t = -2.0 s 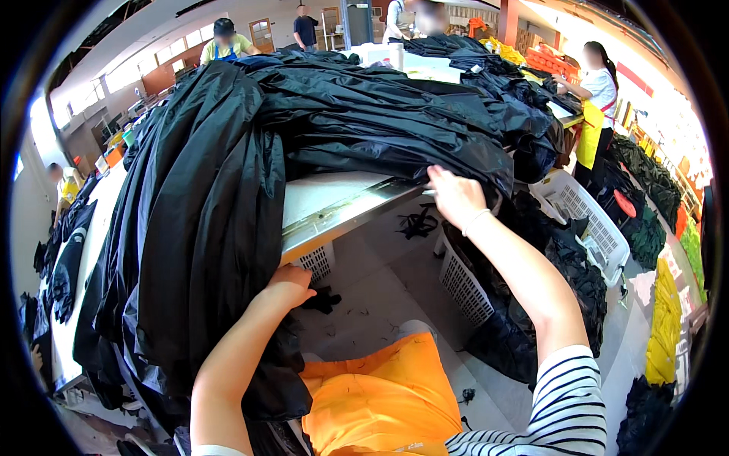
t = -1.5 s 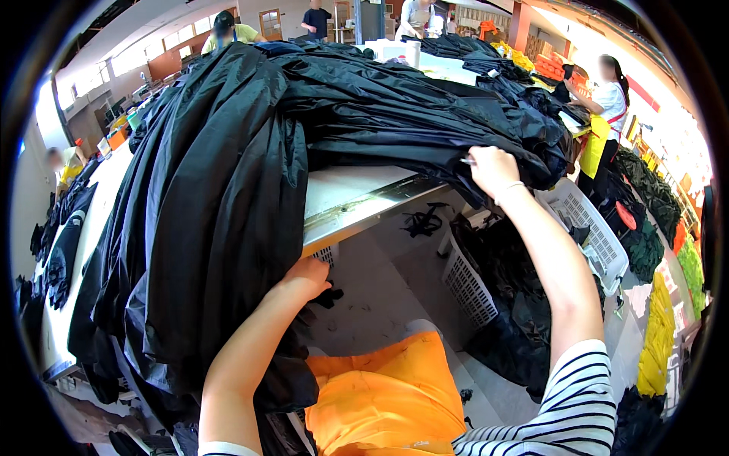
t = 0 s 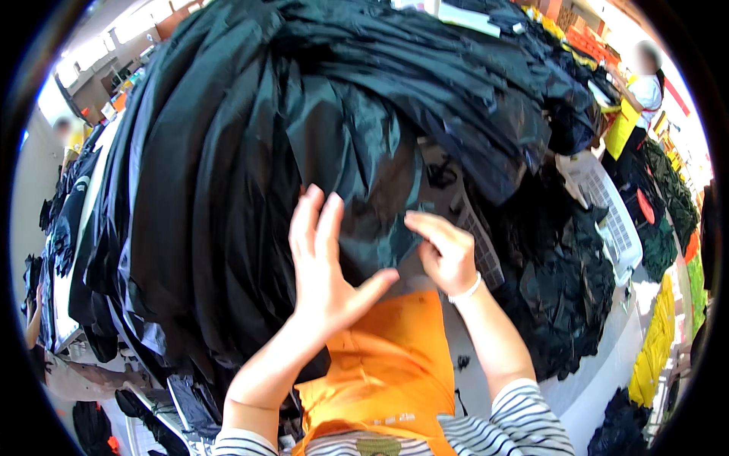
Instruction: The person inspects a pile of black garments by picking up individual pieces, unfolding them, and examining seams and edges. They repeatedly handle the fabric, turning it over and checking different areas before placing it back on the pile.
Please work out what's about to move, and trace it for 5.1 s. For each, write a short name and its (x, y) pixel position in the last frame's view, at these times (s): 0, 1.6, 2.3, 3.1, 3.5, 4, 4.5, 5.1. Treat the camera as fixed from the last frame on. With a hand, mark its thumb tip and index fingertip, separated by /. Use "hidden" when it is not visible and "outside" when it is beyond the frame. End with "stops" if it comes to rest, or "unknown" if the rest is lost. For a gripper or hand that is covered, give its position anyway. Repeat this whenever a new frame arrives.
black nylon garment: (355, 171) (361, 150) (365, 150) (364, 165) (360, 163) (367, 162) (368, 157) (364, 148)
pink thread snips: hidden (431, 243) (434, 247) (654, 240) (662, 186) (525, 180) (461, 202) (416, 213)
left hand: (384, 272)/(335, 198) (370, 257)/(382, 237) (379, 256)/(387, 237) (375, 258)/(383, 238) (373, 259)/(383, 238) (373, 240)/(377, 226) (350, 198)/(354, 198) (362, 188)/(364, 167)

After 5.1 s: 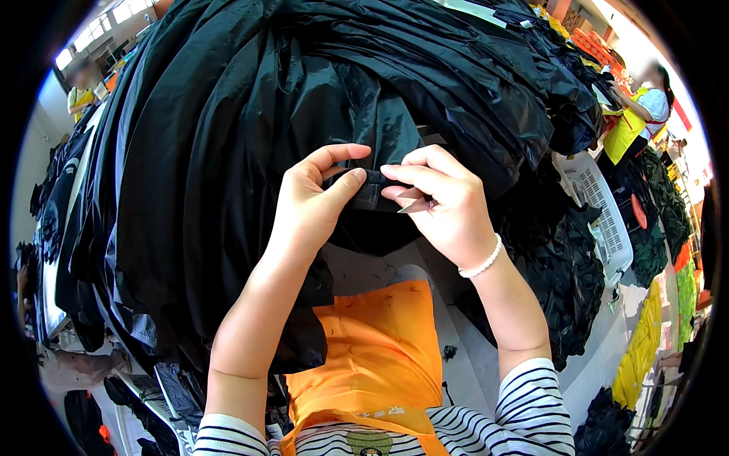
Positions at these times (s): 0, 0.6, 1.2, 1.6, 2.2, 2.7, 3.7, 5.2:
black nylon garment: (364, 131) (367, 139) (373, 149) (372, 141) (371, 138) (380, 152) (292, 146) hidden
black nylon garment: hidden hidden hidden hidden hidden hidden (471, 123) (366, 143)
pink thread snips: (417, 203) (426, 202) (420, 214) (415, 223) (424, 210) (502, 220) (514, 197) (439, 197)
left hand: (361, 173)/(364, 151) (386, 208)/(379, 190) (383, 211)/(372, 205) (386, 206)/(377, 198) (389, 213)/(380, 204) (372, 216)/(370, 206) (353, 228)/(344, 209) (368, 216)/(374, 209)
right hand: (394, 194)/(393, 175) (411, 190)/(411, 184) (438, 155)/(437, 161) (411, 236)/(421, 217) (407, 214)/(415, 204) (507, 205)/(468, 209) (498, 179)/(519, 169) (407, 191)/(403, 170)

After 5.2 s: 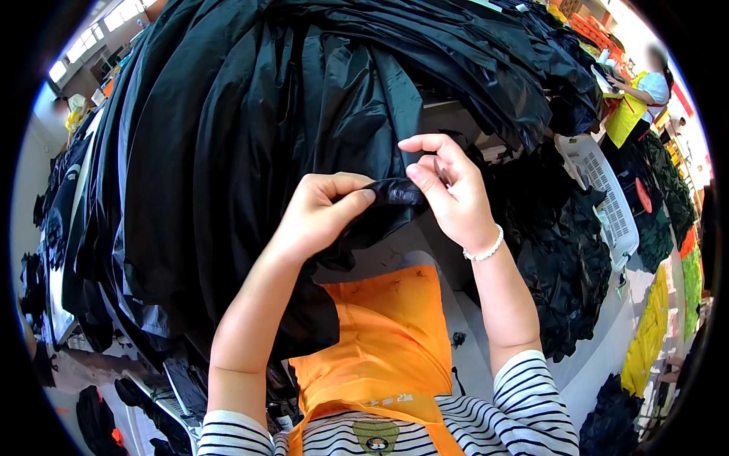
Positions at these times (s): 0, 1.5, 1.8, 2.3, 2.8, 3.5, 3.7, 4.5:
black nylon garment: (367, 125) (373, 109) (371, 107) (375, 106) (377, 118) (288, 138) (287, 139) hidden
black nylon garment: hidden hidden hidden hidden hidden (478, 86) (483, 89) (360, 185)
pink thread snips: (442, 174) (440, 196) (443, 175) (419, 181) (455, 184) (519, 141) (542, 141) hidden
left hand: (372, 196)/(378, 190) (397, 178)/(404, 172) (400, 173)/(398, 172) (394, 157)/(392, 159) (384, 176)/(381, 180) (309, 203)/(299, 194) (325, 216)/(317, 201) (336, 189)/(352, 194)
right hand: (409, 170)/(404, 150) (422, 184)/(423, 177) (413, 177)/(427, 154) (408, 188)/(423, 176) (424, 194)/(426, 166) (518, 136)/(529, 106) (534, 134)/(538, 126) (403, 268)/(400, 250)

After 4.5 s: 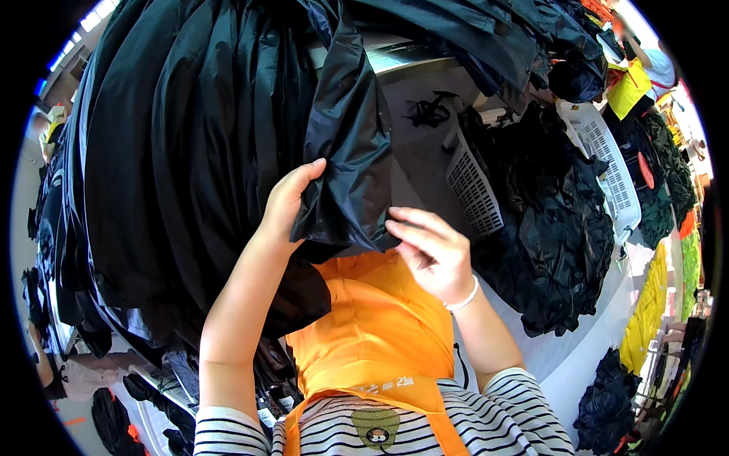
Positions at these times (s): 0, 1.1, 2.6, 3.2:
black nylon garment: (345, 154) (358, 156) (356, 131) (352, 136)
left hand: (317, 161)/(336, 165) (318, 164)/(328, 162) (387, 154)/(395, 169) (398, 196)/(425, 166)
right hand: (397, 246)/(392, 227) (460, 181)/(454, 177) (415, 202)/(429, 179) (417, 210)/(416, 203)

